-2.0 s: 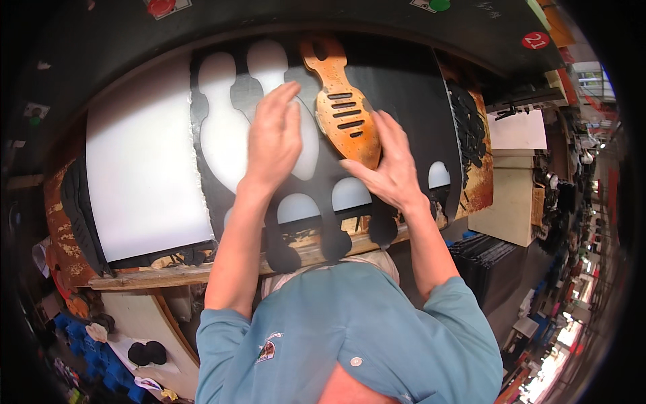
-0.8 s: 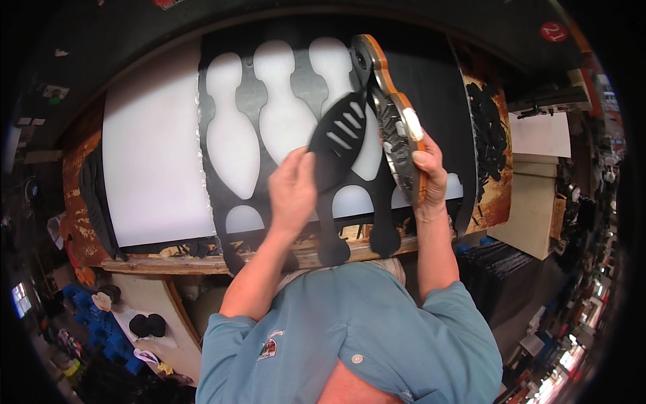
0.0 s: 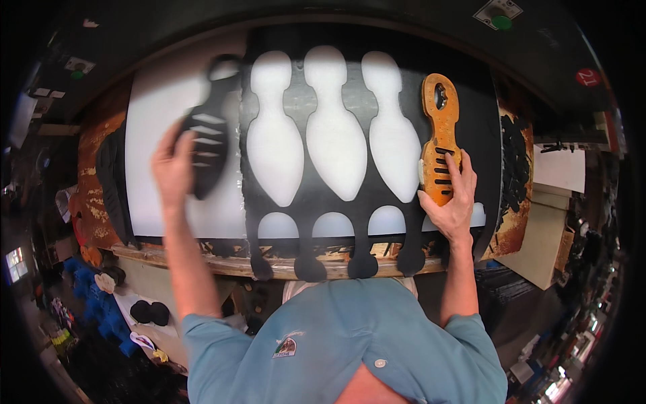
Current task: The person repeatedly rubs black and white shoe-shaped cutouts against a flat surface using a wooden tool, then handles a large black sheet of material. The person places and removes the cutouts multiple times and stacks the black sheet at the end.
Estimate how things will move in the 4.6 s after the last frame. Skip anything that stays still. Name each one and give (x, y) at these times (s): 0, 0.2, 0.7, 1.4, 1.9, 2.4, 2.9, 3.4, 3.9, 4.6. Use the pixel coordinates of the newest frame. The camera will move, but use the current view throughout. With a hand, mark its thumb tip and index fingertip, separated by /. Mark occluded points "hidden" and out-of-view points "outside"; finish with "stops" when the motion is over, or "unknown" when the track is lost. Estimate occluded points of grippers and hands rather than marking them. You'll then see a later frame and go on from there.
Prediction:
orange wooden sole-shaped cutting die: (440, 141) (445, 140) (444, 139) (437, 129) (433, 139) (433, 139) (428, 140) (423, 140) (417, 140) (431, 149)
large black sheet with cutouts: (365, 151) (365, 151) (365, 151) (364, 176) (387, 188) (387, 188) (387, 188) (387, 188) (387, 188) (341, 174)
sliding wooden press table with white board: (313, 151) (313, 151) (313, 151) (339, 162) (340, 171) (323, 188) (346, 203) (347, 196) (318, 174) (312, 167)
black slotted sole cutout: (209, 131) (123, 164) (112, 180) stops
left hand: (189, 136)/(186, 120) (113, 160)/(106, 153) (205, 145)/(202, 130) (391, 207)/(393, 201) (361, 257)/(362, 256) (356, 237)/(350, 241) (365, 228)/(354, 234) (363, 229)/(354, 232) (341, 238)/(334, 240) (381, 176)/(380, 152)
right hand: (427, 195)/(450, 158) (429, 194)/(449, 157) (428, 191)/(449, 155) (430, 171)/(447, 134) (498, 159)/(506, 151) (519, 178)/(517, 178) (450, 230)/(452, 230) (447, 233)/(448, 229) (433, 197)/(455, 168) (432, 186)/(435, 143)

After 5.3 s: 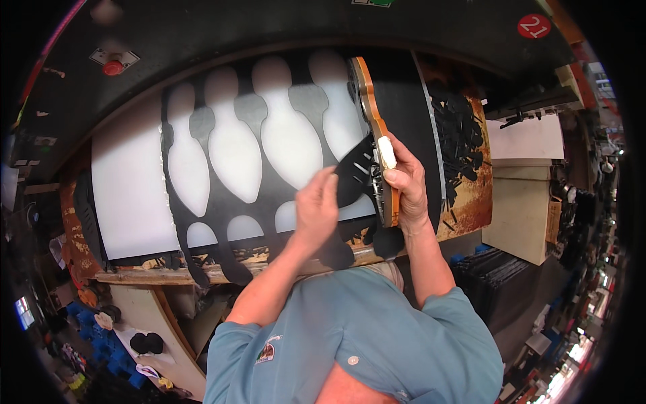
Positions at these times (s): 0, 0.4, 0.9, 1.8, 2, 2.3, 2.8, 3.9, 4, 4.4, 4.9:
orange wooden sole-shaped cutting die: (378, 139) (406, 142) (400, 136) (398, 108) (399, 118) (398, 122) (402, 141) hidden hidden hidden (393, 127)
large black sheet with cutouts: (298, 182) (298, 182) (298, 182) (305, 158) (303, 166) stops
sliding wooden press table with white board: (273, 167) (273, 167) (273, 167) (273, 167) (273, 167) (272, 181) (277, 186) (289, 200) (289, 200) (291, 197) (275, 178)
black slotted sole cutout: (353, 170) (276, 152) (118, 174) (95, 217) stops
left hand: (334, 182)/(335, 168) (244, 185)/(247, 172) (108, 201)/(102, 199) (158, 164)/(153, 152) (192, 200)/(196, 193) (288, 246)/(290, 243) (281, 239)/(281, 237) (274, 226)/(266, 232) (272, 226)/(264, 233) (272, 230)/(263, 238) (271, 241)/(265, 249)
right hand: (388, 174)/(377, 135) (400, 182)/(412, 140) (385, 188)/(412, 147) (389, 156)/(416, 110) (392, 168)/(421, 129) (392, 158)/(417, 127) (419, 176)/(432, 163) (360, 229)/(362, 227) (360, 230)/(362, 228) (360, 235)/(362, 233) (390, 174)/(418, 144)

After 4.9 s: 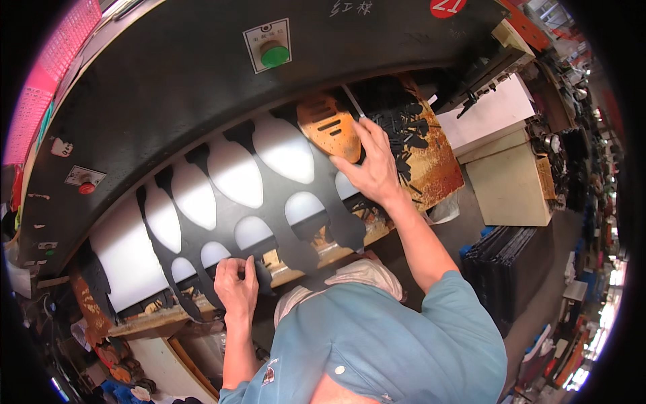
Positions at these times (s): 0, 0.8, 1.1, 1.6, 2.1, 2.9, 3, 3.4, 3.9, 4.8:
orange wooden sole-shaped cutting die: (328, 123) (356, 112) (451, 97) (387, 120) (354, 138) (351, 140) (352, 139) (351, 132) (356, 138) (345, 142)
black slotted sole cutout: hidden (345, 114) (440, 99) (371, 124) hidden hidden hidden hidden (345, 145) (241, 194)
left hand: (247, 258)/(244, 266) (308, 147)/(302, 126) (307, 146)/(299, 126) (303, 144)/(299, 126) (302, 144)/(299, 128) (300, 145)/(298, 129) (299, 145)/(298, 128) (300, 146)/(297, 130) (368, 197)/(332, 148) (228, 222)/(227, 210)
right hand: (336, 163)/(352, 127) (375, 132)/(360, 109) (485, 122)/(425, 92) (394, 125)/(379, 116) (366, 141)/(366, 126) (360, 138)/(360, 132) (368, 131)/(368, 126) (352, 166)/(368, 127) (366, 160)/(358, 130) (343, 186)/(351, 148)

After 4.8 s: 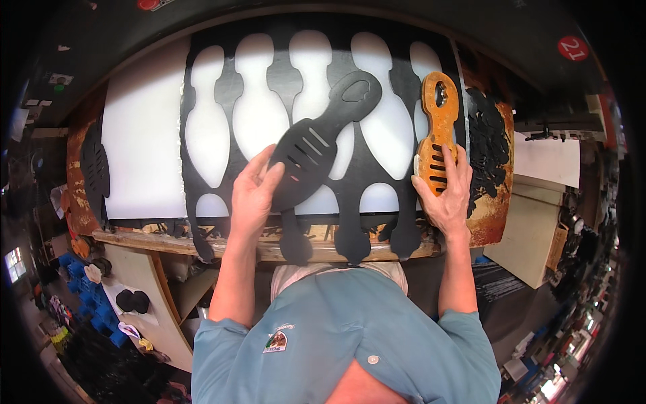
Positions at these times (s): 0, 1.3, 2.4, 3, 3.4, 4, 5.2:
orange wooden sole-shaped cutting die: (439, 136) (450, 113) (444, 146) (435, 146) (433, 147) (442, 142) (401, 146)
large black sheet with cutouts: (338, 146) (338, 146) (338, 146) (334, 141) (335, 147) (337, 138) (324, 134)
black slotted sole cutout: (315, 143) (160, 157) (89, 177) stops
left hand: (280, 165)/(280, 148) (176, 140)/(174, 115) (189, 97)/(199, 87) (337, 58)/(327, 55) (332, 58)/(326, 56) (337, 67)/(327, 61) (212, 133)/(202, 123)
right hand: (417, 180)/(444, 148) (449, 111)/(437, 103) (418, 183)/(455, 142) (428, 175)/(449, 150) (460, 177)/(463, 180) (424, 194)/(452, 158) (385, 207)/(403, 162)

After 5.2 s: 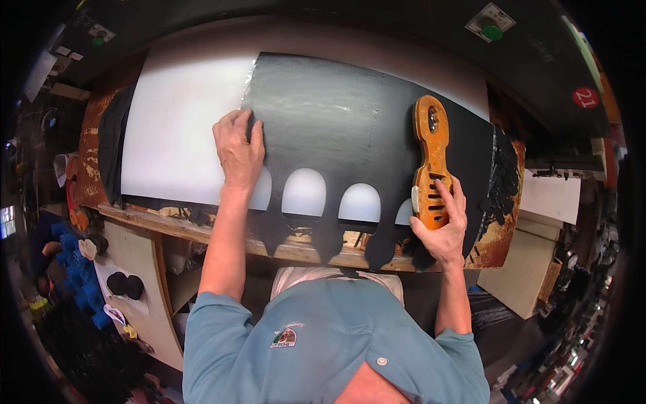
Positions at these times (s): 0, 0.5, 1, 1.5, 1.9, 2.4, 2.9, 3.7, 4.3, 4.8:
orange wooden sole-shaped cutting die: (432, 167) (315, 121) (322, 127) (327, 131) (327, 131) hidden hidden (290, 115) (319, 136) (329, 146)
large black sheet with cutouts: (358, 146) (363, 153) (366, 163) (366, 163) (366, 163) (366, 163) (366, 163) (353, 155) (343, 168) (343, 168)
sliding wooden press table with white board: (308, 141) (308, 141) (308, 141) (308, 141) (307, 159) (316, 173) (323, 173) (286, 155) stops
black slotted sole cutout: hidden hidden hidden hidden hidden hidden hidden hidden (265, 147) (253, 160)
left hand: (256, 125)/(248, 112) (259, 139)/(255, 130) (263, 96)/(263, 72) (268, 172)/(273, 170) (322, 207)/(316, 210) (344, 190)/(333, 192) (349, 188)/(337, 187) (273, 136)/(263, 118) (331, 203)/(311, 147) (261, 176)/(269, 167)
right hand: (412, 219)/(433, 181) (342, 179)/(332, 136) (355, 189)/(366, 138) (373, 192)/(390, 156) (451, 149)/(453, 146) (420, 207)/(424, 209) (416, 200)/(419, 199) (310, 164)/(307, 114) (330, 171)/(336, 130) (340, 174)/(342, 136)

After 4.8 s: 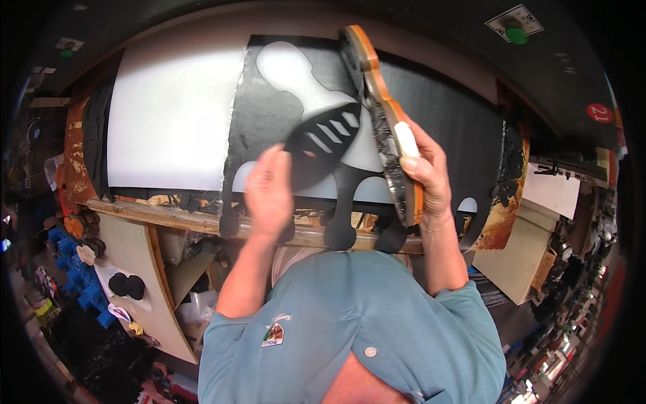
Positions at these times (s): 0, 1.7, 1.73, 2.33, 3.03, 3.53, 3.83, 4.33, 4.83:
orange wooden sole-shaped cutting die: (387, 126) (395, 111) (395, 111) (409, 116) (429, 142) (429, 142) (429, 142) (429, 142) (397, 106)
large black sheet with cutouts: (353, 141) (353, 141) (353, 141) (353, 141) (353, 141) (353, 141) (353, 141) (353, 141) (375, 150)
sliding wooden press table with white board: (298, 126) (298, 126) (298, 126) (298, 126) (318, 175) (332, 193) (332, 193) (320, 177) (323, 130)
black slotted sole cutout: (323, 141) (95, 142) stops
left hand: (287, 157)/(296, 146) (327, 74)/(328, 52) (327, 74)/(329, 51) (324, 87)/(330, 59) (338, 205)/(340, 205) (331, 195)/(328, 189) (330, 195)/(330, 187) (334, 215)/(332, 204) (340, 89)/(335, 66)
right hand: (403, 162)/(391, 114) (415, 167)/(424, 122) (416, 168)/(428, 124) (423, 173)/(453, 135) (485, 137)/(486, 137) (404, 205)/(406, 205) (405, 204)/(408, 205) (422, 207)/(424, 203) (413, 164)/(416, 116)

